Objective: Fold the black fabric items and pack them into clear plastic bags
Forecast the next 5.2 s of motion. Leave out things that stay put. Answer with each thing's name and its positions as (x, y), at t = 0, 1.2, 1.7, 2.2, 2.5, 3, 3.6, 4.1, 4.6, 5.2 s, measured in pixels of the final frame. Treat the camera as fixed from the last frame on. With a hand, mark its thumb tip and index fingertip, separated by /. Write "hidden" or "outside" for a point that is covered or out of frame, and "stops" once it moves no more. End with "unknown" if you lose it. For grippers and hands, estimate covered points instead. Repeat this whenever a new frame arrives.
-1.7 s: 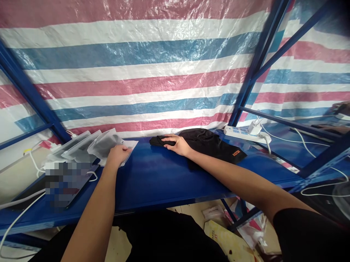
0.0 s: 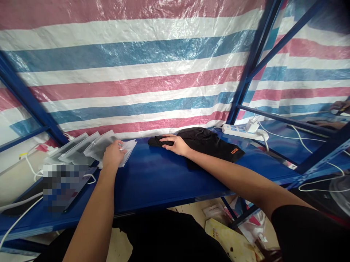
black fabric item: (160, 141) (158, 138) (153, 138) (155, 144) (153, 137) (154, 144) (158, 133) (161, 131) (161, 136) (162, 138)
clear plastic bag: (122, 148) (125, 138) (138, 139) (143, 143) (141, 136) (147, 141) (153, 131) (155, 125) (157, 132) (158, 133)
left hand: (125, 150)/(123, 144) (131, 141)/(126, 135) (145, 147)/(148, 133) (158, 153)/(157, 134) (138, 136)/(112, 123) (149, 141)/(145, 140) (147, 138)/(149, 139) (154, 143)/(154, 147) (163, 147)/(163, 154) (156, 146)/(155, 151)
right hand: (163, 146)/(159, 141) (163, 142)/(161, 136) (159, 149)/(151, 145) (156, 152)/(151, 147) (160, 139)/(159, 132) (158, 152)/(156, 148) (161, 137)/(163, 137) (161, 135)/(162, 136) (161, 135)/(166, 135) (160, 139)/(164, 137)

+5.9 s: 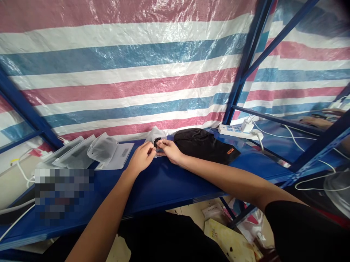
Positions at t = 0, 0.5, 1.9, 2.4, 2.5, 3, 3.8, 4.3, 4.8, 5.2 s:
black fabric item: (157, 141) (155, 141) (141, 148) (143, 148) (143, 147) (140, 146) (145, 144) (146, 143) (149, 150) (150, 150)
clear plastic bag: (155, 137) (155, 138) (143, 146) (146, 146) (146, 146) (148, 145) (147, 144) (148, 142) (150, 148) (151, 149)
left hand: (154, 149)/(151, 154) (153, 151)/(151, 155) (139, 151)/(143, 151) (143, 147)/(143, 151) (143, 148)/(143, 151) (152, 153)/(152, 153) (148, 147)/(149, 149) (132, 142)/(132, 142) (139, 143)/(139, 143) (141, 144)/(140, 147)
right hand: (155, 143)/(157, 145) (159, 154)/(151, 152) (157, 150)/(153, 152) (155, 150)/(154, 152) (156, 150)/(154, 152) (155, 152)/(152, 151) (156, 145)/(153, 147) (163, 133)/(164, 136) (158, 142)/(160, 141) (158, 141)/(158, 142)

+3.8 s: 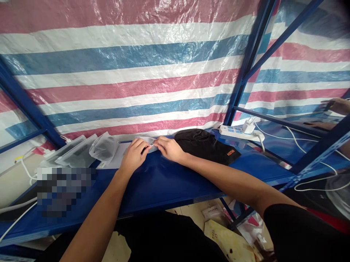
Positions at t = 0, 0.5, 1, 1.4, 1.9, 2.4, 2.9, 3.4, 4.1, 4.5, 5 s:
black fabric item: (147, 143) (148, 143) (150, 150) (151, 150) (154, 152) (116, 148) (113, 148) stops
black fabric item with orange logo: (206, 146) (206, 146) (206, 146) (206, 146) (206, 146) (206, 146) (204, 148) (155, 172) (148, 166) (155, 166) (146, 165)
clear plastic bag: (148, 143) (149, 142) (150, 147) (152, 148) (154, 151) (116, 147) (113, 147) stops
left hand: (149, 147)/(150, 148) (134, 141)/(133, 141) (140, 143)/(140, 143) (143, 144)/(142, 147) (148, 144)/(146, 143) (106, 146)/(108, 139) (135, 144)/(138, 140) (149, 154)/(149, 147) (186, 176)/(189, 173) (146, 165)/(154, 160) (153, 173)/(154, 162)
right hand: (157, 145)/(154, 146) (164, 132)/(165, 135) (159, 142)/(161, 141) (159, 141)/(159, 142) (158, 141)/(158, 140) (157, 147)/(158, 141) (179, 146)/(180, 143) (158, 147)/(155, 146) (171, 143)/(171, 135) (156, 135)/(156, 124) (147, 139)/(146, 135)

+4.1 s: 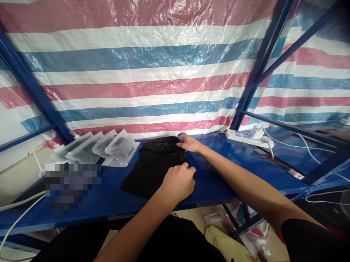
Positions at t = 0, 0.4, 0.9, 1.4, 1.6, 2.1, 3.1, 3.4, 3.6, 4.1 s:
black fabric item with orange logo: (156, 166) (165, 166) (156, 164) (162, 180) (162, 169) (164, 154) (165, 152) (164, 150) stops
left hand: (193, 178)/(195, 175) (153, 165)/(161, 160) (159, 173)/(160, 162) (159, 213)/(178, 201) (163, 166)/(167, 161) (157, 141)/(157, 138) (167, 161)/(163, 144) (167, 158)/(162, 142) (168, 158)/(171, 156) (163, 153)/(160, 153)
right hand: (177, 144)/(177, 136) (163, 135)/(163, 124) (154, 138)/(153, 135) (160, 146)/(154, 140) (168, 133)/(162, 137) (166, 146)/(167, 139) (168, 168)/(162, 141) (173, 166)/(166, 160) (174, 162)/(168, 160) (170, 150)/(167, 149)

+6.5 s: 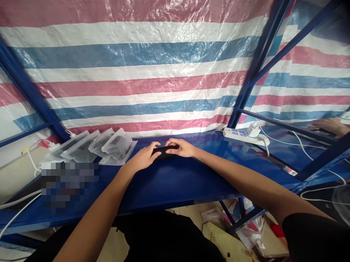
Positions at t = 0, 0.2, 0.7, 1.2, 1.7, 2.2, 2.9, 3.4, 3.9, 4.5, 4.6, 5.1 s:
black fabric item with orange logo: (165, 151) (165, 154) (167, 151) (164, 149) (157, 149) (155, 153) (163, 145) (163, 146) (164, 145) (168, 139) (170, 139) (175, 129)
clear plastic bag: (120, 156) (120, 156) (120, 156) (120, 156) (120, 156) (120, 156) (115, 156) (116, 154) (118, 150) (141, 144) (141, 140) (146, 137)
left hand: (159, 152)/(161, 147) (159, 150)/(160, 150) (163, 152)/(167, 149) (161, 149)/(164, 145) (160, 151)/(162, 144) (155, 148)/(158, 144) (130, 151)/(131, 152) (130, 150)/(131, 150) (137, 144)/(132, 142) (142, 144)/(146, 143) (147, 142)/(144, 138) (150, 141)/(146, 134)
right hand: (167, 152)/(166, 148) (166, 149)/(167, 150) (167, 146)/(163, 146) (164, 154)/(158, 142) (165, 153)/(157, 144) (163, 160)/(156, 148) (166, 150)/(162, 141) (166, 150)/(163, 141) (166, 150)/(163, 141) (169, 141)/(170, 135) (171, 140)/(172, 134) (177, 131)/(178, 124)

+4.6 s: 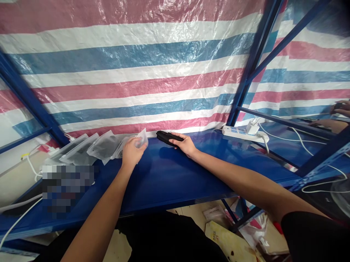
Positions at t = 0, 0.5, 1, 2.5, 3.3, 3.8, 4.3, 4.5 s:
black fabric item with orange logo: (169, 139) (173, 129) (161, 142) (162, 144) (168, 132) (171, 136) (167, 141) (164, 140)
clear plastic bag: (139, 141) (143, 139) (149, 135) (156, 142) (163, 129) (168, 134) (162, 140) (162, 138)
left hand: (146, 143)/(143, 139) (148, 143)/(145, 135) (153, 148)/(152, 134) (160, 149)/(156, 141) (165, 148)/(164, 156) (175, 152)/(174, 161) (160, 143)/(157, 150) (152, 139)/(148, 146)
right hand: (169, 140)/(170, 134) (175, 132)/(176, 124) (166, 149)/(158, 141) (165, 156)/(162, 148) (169, 137)/(170, 136) unknown

